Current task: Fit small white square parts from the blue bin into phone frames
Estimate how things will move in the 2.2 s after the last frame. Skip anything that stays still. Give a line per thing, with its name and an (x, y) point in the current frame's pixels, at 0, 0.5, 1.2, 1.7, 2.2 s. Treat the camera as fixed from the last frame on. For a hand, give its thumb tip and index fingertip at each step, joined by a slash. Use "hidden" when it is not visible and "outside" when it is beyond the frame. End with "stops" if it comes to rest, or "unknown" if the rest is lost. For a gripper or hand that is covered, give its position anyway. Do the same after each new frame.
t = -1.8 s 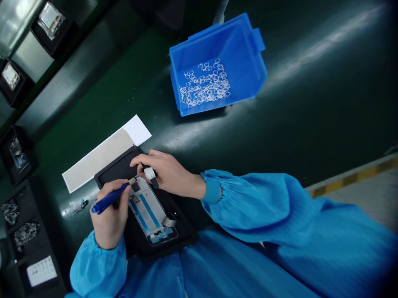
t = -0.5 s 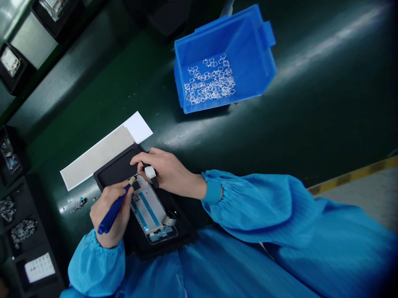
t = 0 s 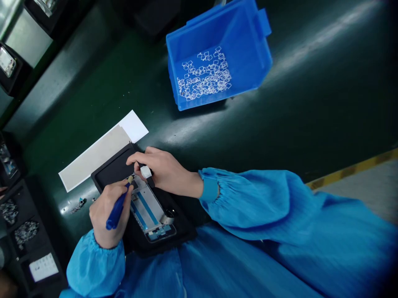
blue pen tool with cream tip: (119, 206) (88, 191) (129, 196) (130, 214) (135, 215)
black tweezers with white tape: (146, 172) (147, 172) (232, 72) (166, 163) (149, 173)
left hand: (130, 188)/(127, 190) (104, 184)/(98, 185) (121, 193)/(129, 180) (116, 204)/(125, 190) (119, 204)/(129, 193)
right hand: (140, 171)/(128, 167) (143, 171)/(127, 167) (202, 80)/(191, 64) (145, 168)/(144, 164) (132, 178)/(141, 178)

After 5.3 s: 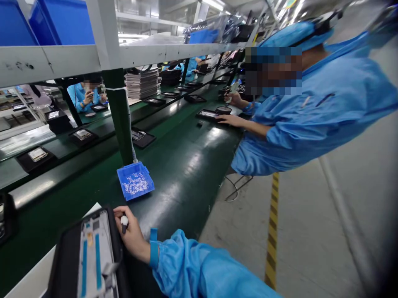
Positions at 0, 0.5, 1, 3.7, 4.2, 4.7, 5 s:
black tweezers with white tape: (124, 222) (111, 234) (101, 221) hidden hidden (87, 256) (87, 259)
black tray with phone frame: (87, 261) (93, 282) outside outside stops
right hand: (114, 220)/(111, 215) (113, 238)/(100, 228) (102, 224)/(92, 220) unknown

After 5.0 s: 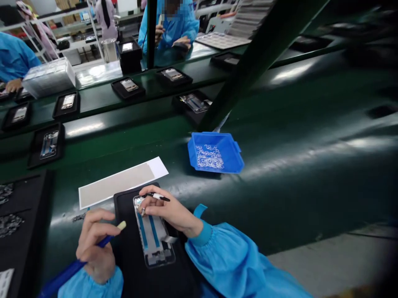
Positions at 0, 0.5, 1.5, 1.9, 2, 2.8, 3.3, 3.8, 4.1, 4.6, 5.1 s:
blue pen tool with cream tip: (84, 262) (99, 239) (105, 220) (107, 212) (108, 209) (130, 194) (136, 191) (146, 194) (134, 191) (149, 216) (149, 213)
black tweezers with white tape: (156, 196) (153, 202) (158, 203) (190, 192) (224, 169) (165, 189) (165, 189) (165, 189) (165, 190) (165, 196) (165, 196)
left hand: (88, 251)/(118, 231) (104, 233)/(124, 232) (117, 213)/(117, 214) (121, 207)/(111, 207) (125, 206)/(112, 204) (143, 194)/(138, 187) (148, 192)/(144, 184) (155, 192)/(153, 187) (147, 192)/(142, 188) (138, 211)/(145, 201) (138, 208)/(145, 199)
right hand: (142, 212)/(140, 196) (138, 218)/(136, 202) (145, 217)/(143, 199) (177, 188)/(180, 177) (203, 167)/(208, 157) (168, 192)/(154, 184) (166, 191)/(153, 185) (164, 191)/(154, 185) (165, 192)/(154, 186) (167, 203)/(152, 192) (164, 201)/(152, 192)

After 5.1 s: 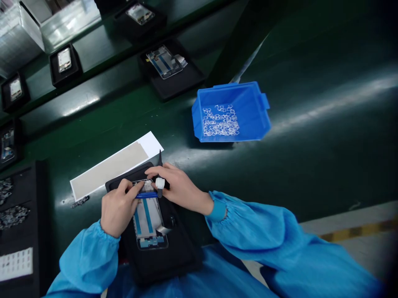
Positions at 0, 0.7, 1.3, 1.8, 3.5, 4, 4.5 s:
blue pen tool with cream tip: (144, 195) (143, 196) (138, 207) (138, 206) (134, 94) (94, 247) (86, 235)
black tweezers with white tape: (160, 177) (178, 174) (166, 179) (164, 185) (156, 169) (177, 161) (156, 181)
black tray with phone frame: (170, 68) (170, 68) (170, 68) (170, 68) (138, 85) (136, 207) (150, 233)
left hand: (132, 192)/(140, 182) (130, 191)/(138, 181) (125, 197)/(133, 188) (126, 196)/(133, 187) (137, 100)/(131, 101) (97, 235)/(97, 208) (88, 228)/(87, 218)
right hand: (159, 182)/(144, 175) (162, 173)/(151, 166) (150, 179)/(155, 183) (150, 183)/(153, 188) (162, 168)/(143, 161) (168, 159)/(160, 151) (143, 180)/(139, 174)

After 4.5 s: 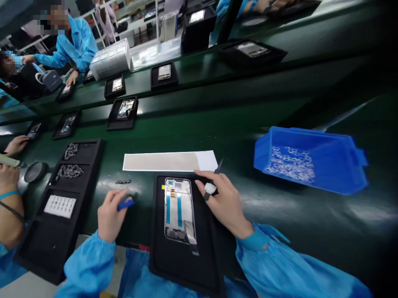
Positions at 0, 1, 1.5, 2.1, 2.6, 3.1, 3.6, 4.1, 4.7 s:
blue pen tool with cream tip: (125, 204) (127, 185) (97, 199) (139, 195) (138, 197) (142, 198) (146, 198) (147, 199) (142, 194)
black tweezers with white tape: (211, 185) (137, 176) (178, 178) (203, 200) (205, 202) (205, 198) (208, 200) (210, 203) (342, 166)
black tray with phone frame: (183, 232) (178, 223) stops
left hand: (129, 199)/(129, 192) (128, 183)/(129, 181) (108, 187)/(120, 184) (159, 196)/(148, 193) (150, 198)/(144, 196) (152, 200)/(147, 199) (155, 201)/(152, 200) (157, 202)/(153, 200) (157, 194)/(151, 193)
right hand: (197, 181)/(193, 174) (138, 183)/(129, 176) (162, 186)/(165, 176) (181, 199)/(186, 189) (183, 201)/(185, 192) (183, 206)/(185, 191) (186, 209)/(188, 189) (190, 206)/(191, 190) (297, 163)/(306, 150)

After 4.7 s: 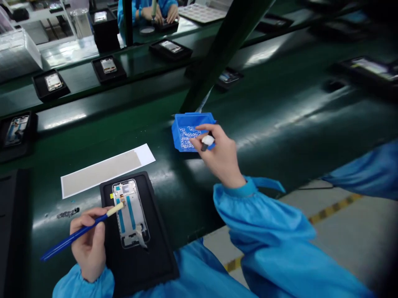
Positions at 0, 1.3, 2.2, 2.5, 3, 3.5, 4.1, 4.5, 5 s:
blue pen tool with cream tip: (82, 232) (91, 199) (95, 198) (100, 200) (106, 199) (111, 198) (114, 203) stops
black tweezers with white tape: (208, 141) (208, 135) (138, 185) (140, 187) stops
left hand: (102, 220)/(94, 224) (108, 197)/(97, 193) (110, 197)/(101, 192) (112, 199)/(107, 194) (117, 197)/(115, 191) (120, 195)/(120, 190) (120, 199)/(122, 193) stops
right hand: (190, 145)/(191, 134) (203, 137)/(199, 127) (140, 190)/(128, 184) (138, 195)/(129, 186) stops

